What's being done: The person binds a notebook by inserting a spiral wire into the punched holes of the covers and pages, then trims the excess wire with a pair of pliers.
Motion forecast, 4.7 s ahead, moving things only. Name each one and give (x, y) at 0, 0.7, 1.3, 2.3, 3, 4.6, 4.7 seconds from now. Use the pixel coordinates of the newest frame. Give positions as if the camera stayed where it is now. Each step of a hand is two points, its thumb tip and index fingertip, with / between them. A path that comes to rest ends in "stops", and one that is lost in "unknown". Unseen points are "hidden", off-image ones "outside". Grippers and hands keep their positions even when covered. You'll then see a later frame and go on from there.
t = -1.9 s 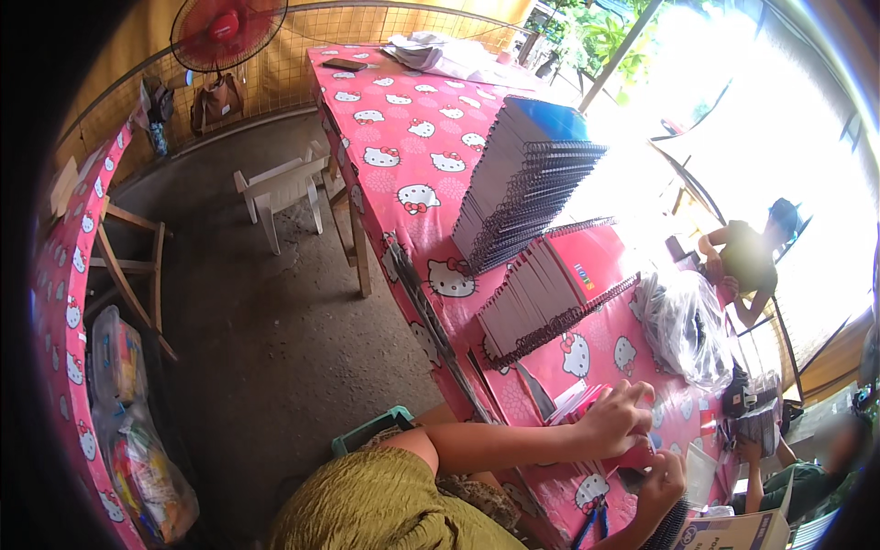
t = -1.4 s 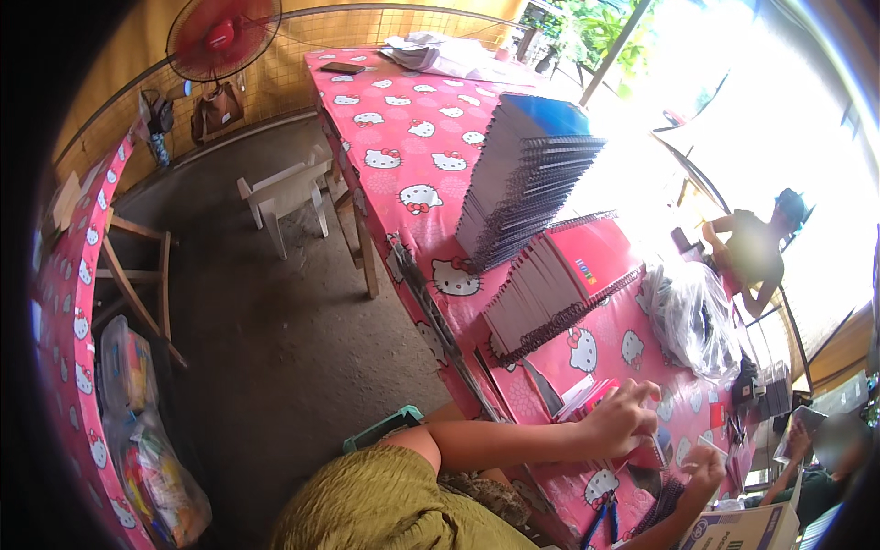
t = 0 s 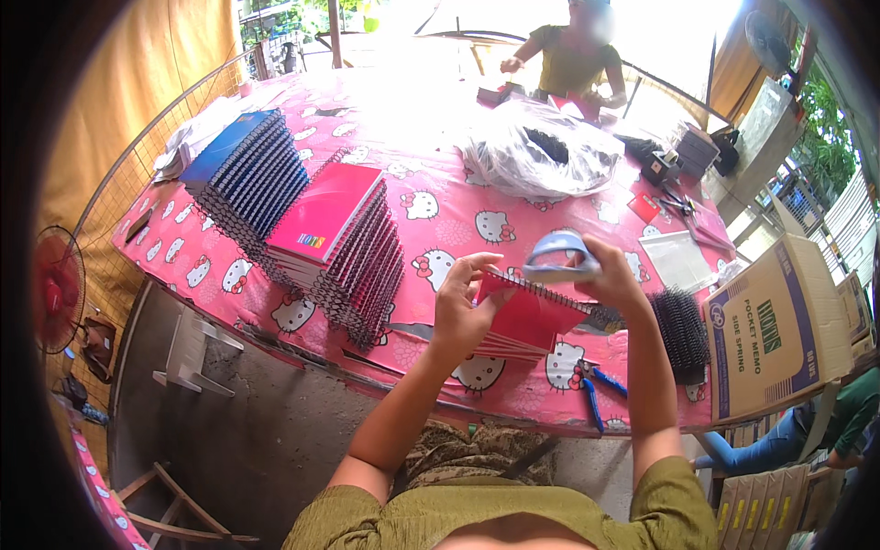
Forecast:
blue slide sandal: (560, 260) (598, 294) stops
blue-handled pliers: (594, 385) (594, 385) (587, 387) (540, 378) (600, 390) stops
pink notebook: (529, 311) (527, 312) (526, 303) (522, 310) (494, 277) (323, 208) (323, 208)
pink notebook: (516, 345) (516, 345) (516, 345) (516, 345) (516, 345) (536, 306) (542, 302)
black spiral wire: (543, 293) (547, 296) (539, 316) (533, 320) hidden (358, 217) (354, 215)
left hand: (508, 290)/(497, 261) (496, 282)/(490, 268) (534, 340)/(528, 327) (512, 347)/(512, 336) (447, 314)/(422, 278) (540, 319)/(535, 266) (546, 317)/(547, 267)
right hand: (574, 277)/(572, 251) (603, 340)/(626, 306) (578, 396)/(588, 371) (536, 392)/(531, 366) (514, 287)/(508, 248) (544, 321)/(557, 308) (543, 320)/(555, 306)

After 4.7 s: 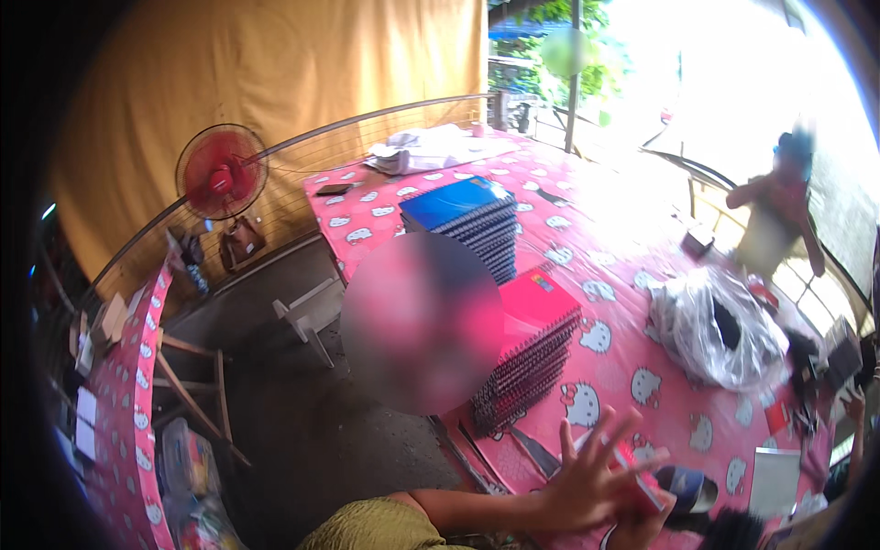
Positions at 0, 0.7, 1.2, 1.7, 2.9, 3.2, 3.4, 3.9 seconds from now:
pink notebook: (637, 477) (595, 461) (608, 467) (612, 472) (634, 494) (634, 501) (637, 502) (643, 496)
black spiral wire: hidden hidden hidden hidden (662, 504) (661, 505) (660, 506) (675, 531)
left hand: (632, 492)/(658, 452) (643, 506)/(654, 498) (654, 498)/(658, 485) (655, 500)/(656, 487) (633, 491)/(657, 486) (635, 489)/(654, 481) (637, 491)/(655, 478) (639, 497)/(655, 470)
right hand: (627, 491)/(645, 482) (705, 514)/(718, 514) (737, 513)/(746, 502) (682, 500)/(681, 494) (650, 503)/(666, 497) (652, 501)/(662, 498) (657, 501)/(664, 501) (688, 502)/(708, 475)

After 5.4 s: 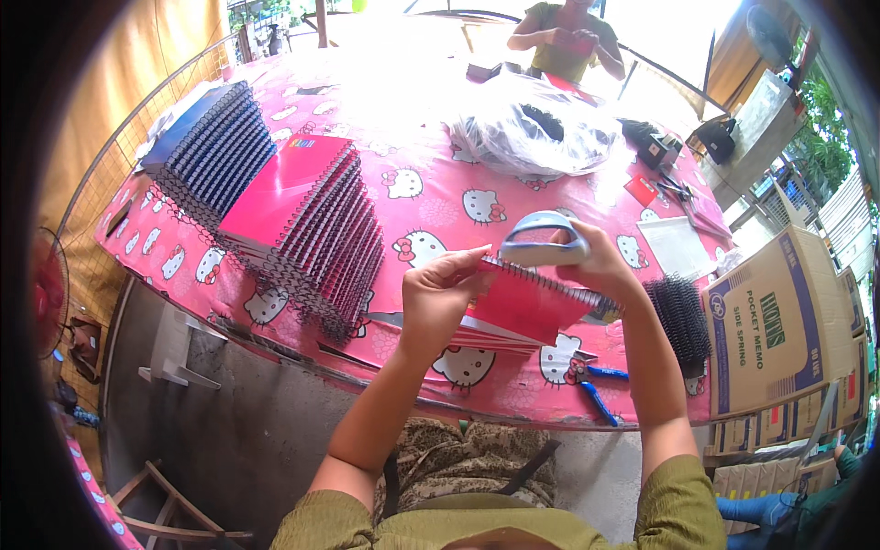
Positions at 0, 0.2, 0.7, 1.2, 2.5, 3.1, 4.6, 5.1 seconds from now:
blue slide sandal: (545, 241) (584, 237) (577, 261) stops
blue-handled pliers: (591, 379) (591, 379) (595, 388) (562, 397) (622, 366) stops
pink notebook: (529, 302) (541, 303) (524, 317) (520, 316) (291, 179) stops
pink notebook: hidden hidden (490, 295) (490, 295) (519, 306) (512, 295) (511, 296) (503, 289)
black spiral wire: (550, 283) (558, 281) (549, 333) (538, 330) (319, 190) stops
black spiral wire: hidden hidden hidden hidden hidden hidden (577, 296) (563, 284)
left hand: (489, 281)/(486, 250) (502, 284)/(497, 260) (534, 366)/(540, 348) (518, 371)/(524, 360) (223, 202)/(203, 188) (500, 317)/(496, 256) (530, 292)/(527, 272) (522, 288)/(526, 269)
right hand: (563, 266)/(555, 234) (588, 278)/(605, 251) (585, 405)/(605, 374) (549, 416)/(569, 377) (555, 303)/(567, 301) (525, 309)/(546, 298) (570, 300)/(567, 279) (557, 290)/(567, 279)

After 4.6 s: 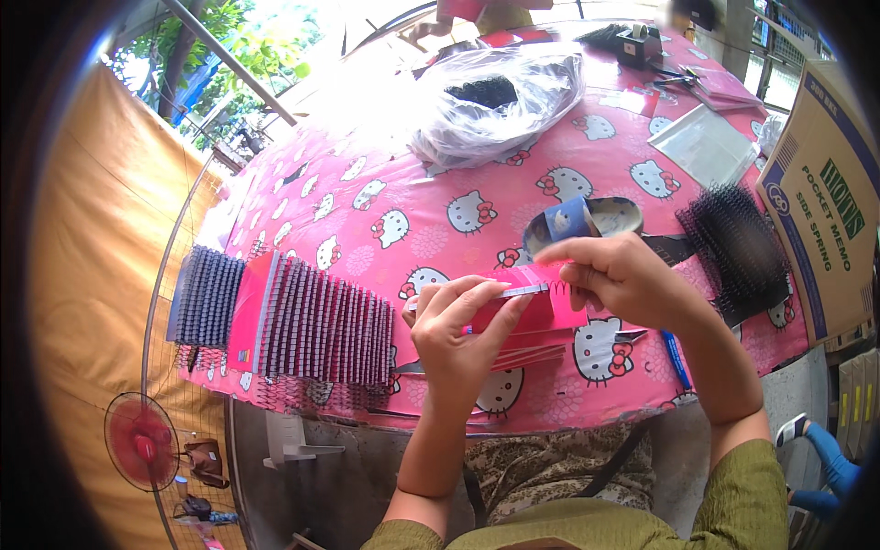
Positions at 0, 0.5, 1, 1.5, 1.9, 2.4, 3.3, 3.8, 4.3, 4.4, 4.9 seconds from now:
blue slide sandal: (583, 224) (583, 224) (583, 224) (570, 191) (658, 191) (544, 213) (577, 222) stops
blue-handled pliers: (672, 352) (672, 352) (672, 352) (672, 352) (672, 352) (672, 352) (641, 337) (541, 410) (611, 354) (648, 342) (649, 345)
pink notebook: (512, 305) (501, 302) (495, 309) (511, 305) (522, 304) (496, 311) (448, 315) (503, 323) (487, 331) (485, 330) (259, 292)
black spiral wire: (567, 287) (543, 282) (533, 294) (597, 288) (553, 286) (504, 287) (459, 292) (547, 319) (522, 327) (524, 328) (305, 337)
left hand: (515, 302)/(499, 285) (507, 301)/(499, 281) (513, 306)/(502, 287) (522, 299)/(490, 281) (530, 299)/(488, 265) (464, 295)/(434, 264) (481, 347)/(455, 339) (532, 382)/(527, 369) (511, 385)/(500, 375) (521, 385)/(508, 374) (227, 425)/(216, 375)
right hand: (558, 297)/(547, 273) (539, 291)/(545, 273) (534, 287)/(540, 285) (607, 224)/(604, 196) (590, 242)/(578, 216) (558, 239)/(528, 207) (645, 338)/(673, 278) (571, 414)/(572, 374) (626, 368)/(629, 341) (654, 353)/(664, 320) (312, 195)/(308, 169)

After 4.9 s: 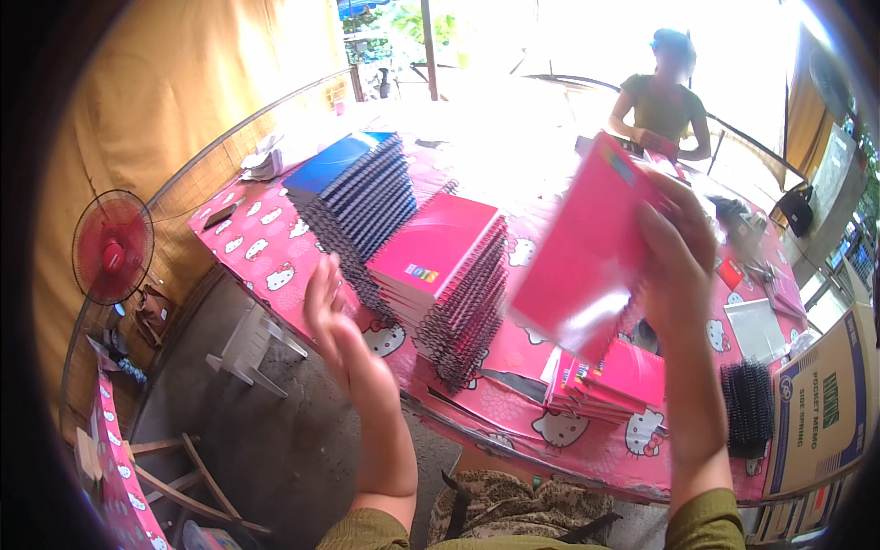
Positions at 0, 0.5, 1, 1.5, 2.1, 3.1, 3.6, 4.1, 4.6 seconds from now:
pink notebook: (588, 247) (448, 234) stops
black spiral wire: (628, 309) (478, 251) stops
left hand: (350, 320)/(342, 258) (345, 339)/(348, 304) (504, 473)/(505, 463) (534, 449)/(531, 440) (545, 464)/(541, 454) (626, 352)/(625, 333) (636, 372)/(642, 361) stops
right hand: (639, 217)/(627, 193) (540, 242)/(556, 198) (681, 381)/(685, 372) (668, 396)/(672, 389) (655, 377)/(650, 380) (625, 383)/(638, 355) (702, 380)/(722, 367) (696, 382)/(698, 362) (672, 373)/(678, 362)

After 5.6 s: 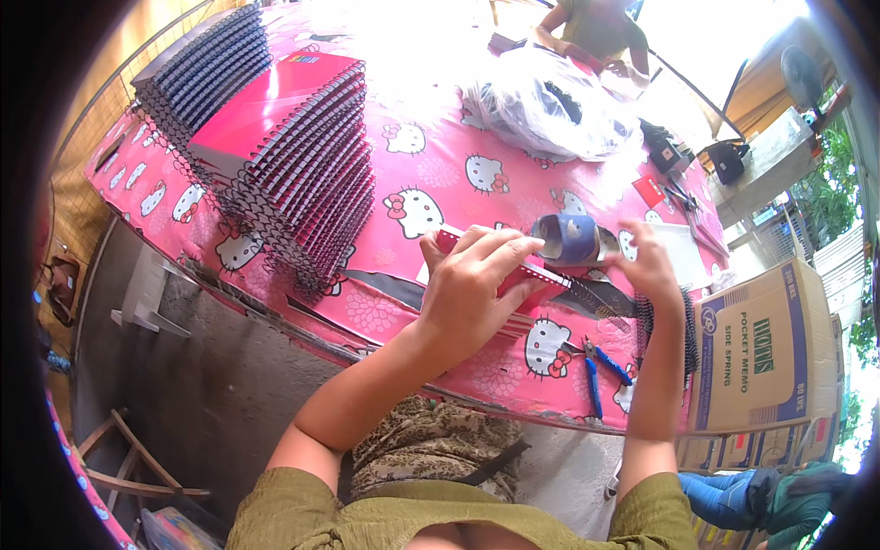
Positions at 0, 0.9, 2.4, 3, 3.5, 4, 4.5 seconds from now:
blue slide sandal: (573, 239) (557, 226) (586, 236) stops
blue-handled pliers: (597, 366) (597, 366) (537, 363) (624, 353) stops
pink notebook: (520, 279) (519, 273) (503, 282) (494, 274) (263, 78) (277, 96) (277, 96)
pink notebook: (514, 308) (514, 308) (514, 308) (514, 308) (514, 308) (514, 308) (504, 273)
black spiral wire: (584, 298) (577, 279) (520, 299) (530, 293) (455, 227) (305, 106) (305, 106)
left hand: (535, 287)/(534, 256) (522, 262)/(503, 213) (494, 338)/(498, 331) (508, 339)/(519, 321) (192, 107)/(185, 97) (182, 112)/(202, 95) (474, 282)/(460, 206)
right hand: (602, 261)/(611, 227) (563, 256)/(567, 222) (519, 390)/(542, 349) (567, 361)/(588, 324) (342, 32)/(351, 36) (456, 160)/(493, 127) (526, 293)/(545, 281)

